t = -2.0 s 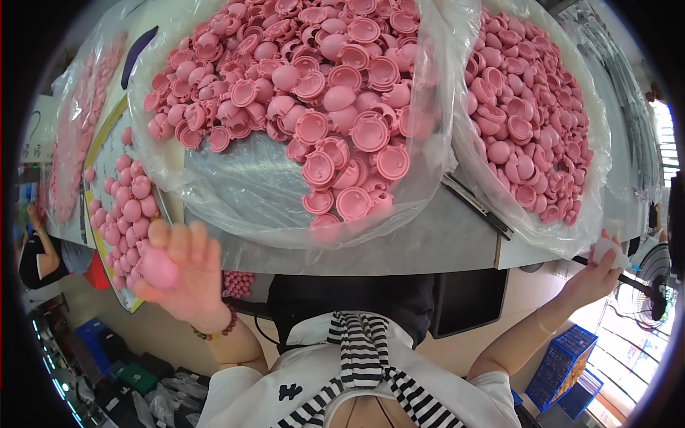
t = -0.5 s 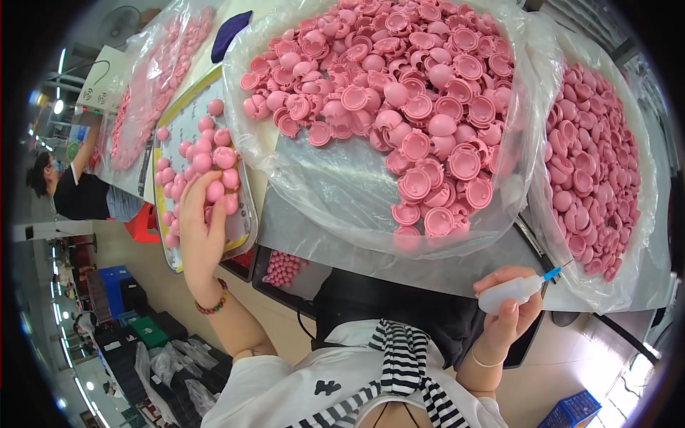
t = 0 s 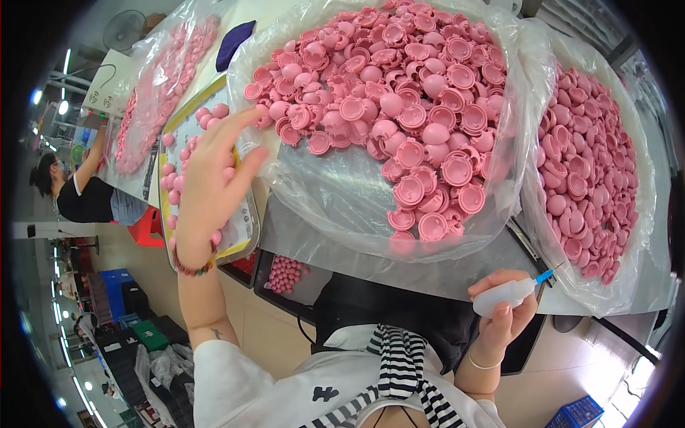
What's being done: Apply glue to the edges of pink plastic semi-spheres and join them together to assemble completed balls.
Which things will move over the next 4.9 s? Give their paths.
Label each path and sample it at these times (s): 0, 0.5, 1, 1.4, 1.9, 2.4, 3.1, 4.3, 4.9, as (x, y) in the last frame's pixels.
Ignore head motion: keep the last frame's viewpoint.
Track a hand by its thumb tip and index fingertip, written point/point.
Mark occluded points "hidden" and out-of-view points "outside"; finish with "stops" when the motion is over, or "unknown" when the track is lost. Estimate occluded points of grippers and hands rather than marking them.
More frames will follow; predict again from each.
glue bottle with blue nozzle: (504, 296) (503, 299) (499, 297) (494, 298) (489, 301) (483, 341) (536, 343) (523, 344) (627, 305)
pink rimmed half-sphere: hidden hidden hidden hidden (361, 58) (430, 319) (459, 297) (456, 307) (459, 299)
left hand: (257, 146)/(256, 113) (344, 125)/(343, 78) (453, 63)/(456, 39) (417, 101)/(429, 72) (388, 68)/(386, 63) (435, 343)/(453, 289) (445, 325)/(473, 271) (440, 329)/(458, 290) (444, 309)/(456, 272)
right hand: (504, 306)/(495, 276) (502, 307)/(494, 279) (490, 301)/(488, 279) (480, 304)/(483, 281) (472, 306)/(479, 286) (471, 356)/(467, 322) (513, 375)/(532, 335) (498, 403)/(518, 322) (630, 305)/(641, 304)

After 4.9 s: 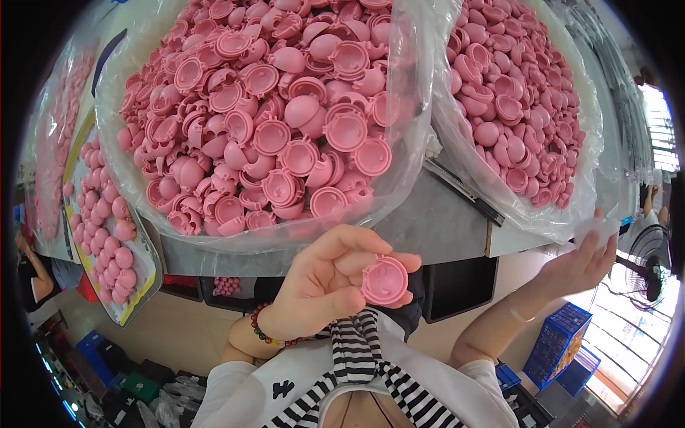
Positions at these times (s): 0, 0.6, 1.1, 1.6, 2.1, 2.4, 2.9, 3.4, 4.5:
glue bottle with blue nozzle: (597, 232) (599, 200) (599, 200) (599, 200) (599, 200) (599, 200) (599, 200) (599, 200) (596, 192)
pink rimmed half-sphere: (384, 280) (381, 289) (387, 299) (370, 288) (371, 286) (383, 280) (394, 288) (390, 287) (347, 338)
pink domed half-sphere: hidden hidden hidden (425, 237) (429, 233) (431, 273) (409, 286) (397, 284) (349, 335)
left hand: (365, 301)/(374, 244) (360, 318)/(368, 259) (367, 330)/(379, 273) (355, 322)/(362, 264) (359, 318)/(364, 262) (373, 309)/(381, 256) (386, 300)/(393, 264) (395, 322)/(395, 255) (344, 378)/(363, 334)
right hand: (601, 232)/(612, 228) (574, 212)/(590, 204) (434, 263)/(435, 253) (440, 234)/(439, 218) (436, 254)/(435, 230) (420, 287)/(439, 246) (400, 302)/(415, 265) (399, 296)/(412, 291) (592, 194)/(589, 186)

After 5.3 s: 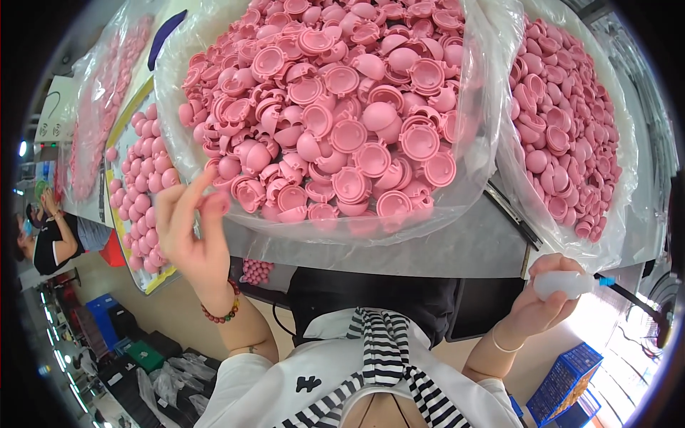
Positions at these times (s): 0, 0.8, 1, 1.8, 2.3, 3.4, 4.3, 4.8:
glue bottle with blue nozzle: (563, 285) (522, 339) (518, 334) (534, 323) (615, 271) (628, 237) stops
pink rimmed half-sphere: (216, 203) (442, 290) (439, 289) (432, 287) (440, 291) (434, 301) (440, 288) (432, 289)
pink domed half-sphere: hidden hidden hidden hidden hidden (477, 266) (451, 285) (441, 287)
left hand: (218, 193)/(209, 175) (420, 310)/(444, 261) (418, 310)/(440, 261) (414, 312)/(433, 264) (422, 305)/(436, 257) (412, 327)/(432, 278) (430, 301)/(444, 264) (433, 313)/(445, 271)
right hand: (563, 293)/(567, 254) (477, 403)/(492, 323) (477, 397)/(492, 317) (499, 388)/(509, 303) (617, 275)/(631, 269) (477, 284)/(487, 253) (444, 298)/(465, 271) (440, 306)/(450, 299)

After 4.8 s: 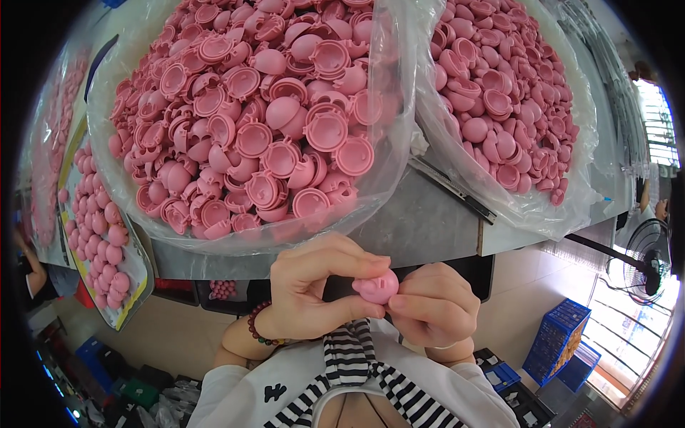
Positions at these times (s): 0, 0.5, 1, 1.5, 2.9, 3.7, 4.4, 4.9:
glue bottle with blue nozzle: (594, 198) (594, 198) (606, 228) (527, 258) (465, 345) (462, 337) (543, 307) (590, 196)
pink rimmed half-sphere: (374, 287) (345, 298) (252, 361) hidden hidden hidden hidden hidden
pink domed half-sphere: (383, 284) (347, 295) (253, 358) hidden hidden hidden hidden hidden
pink rimmed half-sphere: hidden hidden hidden (182, 217) (376, 277) (377, 280) (381, 279) (383, 295)
left hand: (380, 311)/(382, 266) (305, 317)/(365, 277) (250, 392)/(267, 349) (192, 230)/(173, 221) (360, 306)/(372, 252) (368, 309)/(369, 253) (363, 299)/(370, 242) (373, 322)/(380, 278)
right hand: (388, 301)/(394, 295) (603, 221)/(612, 235) (609, 220)/(608, 214) (547, 253)/(541, 216) (442, 400)/(455, 308) (438, 386)/(440, 296) (538, 353)/(560, 279) (583, 193)/(592, 194)

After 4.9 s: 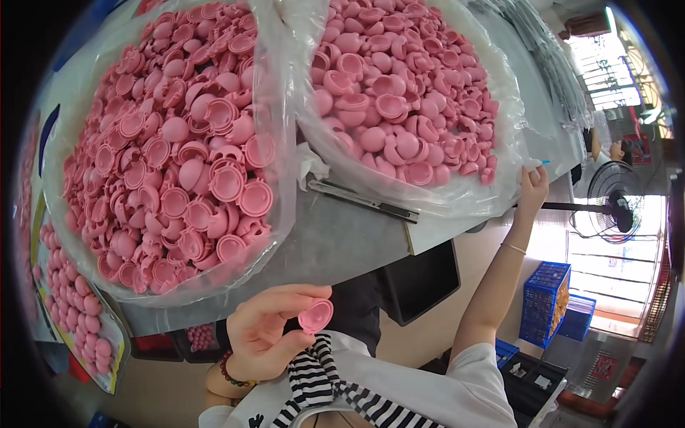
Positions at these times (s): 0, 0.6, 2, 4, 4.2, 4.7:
glue bottle with blue nozzle: (531, 165) (530, 167) (530, 167) (365, 303) (358, 314) (346, 318)
pink rimmed half-sphere: (316, 315) (305, 308) (307, 321) (278, 315) (288, 306) (296, 302)
pink domed half-sphere: hidden (405, 249) (313, 316) (279, 313) (289, 305) (297, 301)
crumpled white tissue: (310, 165) (310, 165) (310, 165) (290, 318) (300, 320) (303, 312)
left hand: (314, 340)/(307, 300) (303, 337)/(295, 291) (324, 343)/(308, 301) (295, 343)/(270, 291) (308, 330)/(281, 285) (310, 318)/(284, 280)
right hand: (523, 164)/(534, 162) (404, 248)/(400, 237) (516, 229)/(522, 220) (408, 322)/(352, 269) (380, 334)/(340, 298) (353, 336)/(327, 302)

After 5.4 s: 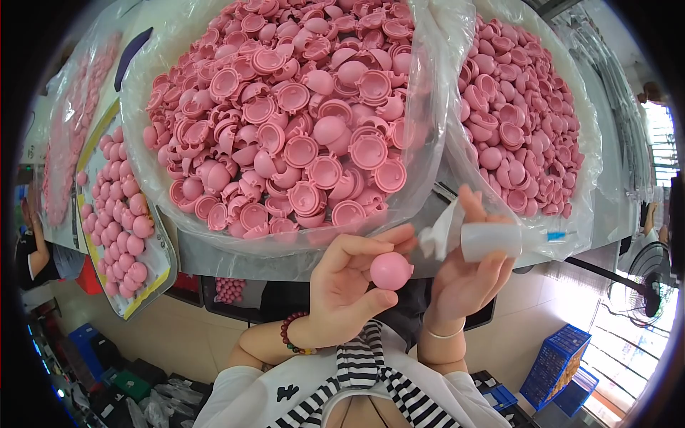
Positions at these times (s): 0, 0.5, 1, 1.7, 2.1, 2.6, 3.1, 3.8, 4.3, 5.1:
glue bottle with blue nozzle: (497, 241) (492, 209) (458, 182) (511, 215) (539, 261) (512, 266) (475, 312) (477, 347) (476, 338) (526, 341)
pink rimmed half-sphere: (390, 272) (158, 269) hidden hidden hidden hidden hidden hidden hidden hidden
pink domed half-sphere: (392, 270) (158, 267) hidden hidden hidden hidden hidden hidden hidden hidden
pink rimmed half-sphere: hidden hidden hidden hidden hidden (231, 205) (397, 291) stops
crumpled white tissue: (439, 234) (445, 188) (445, 184) (446, 177) stops
left hand: (397, 295)/(388, 244) (161, 289)/(135, 239) (145, 229)/(119, 209) (422, 237)/(424, 227) (380, 315)/(398, 308) (234, 215)/(227, 200) (383, 312)/(404, 262) (388, 329)/(386, 272) (389, 328)/(387, 274) (388, 323)/(391, 262)
right hand: (505, 253)/(488, 217) (498, 219)/(488, 182) (462, 189)/(453, 156) (526, 225)/(500, 187) (552, 271)/(530, 231) (530, 280)/(502, 236) (489, 340)/(482, 276) (454, 397)/(456, 321) (461, 400)/(458, 308) (511, 392)/(537, 326)

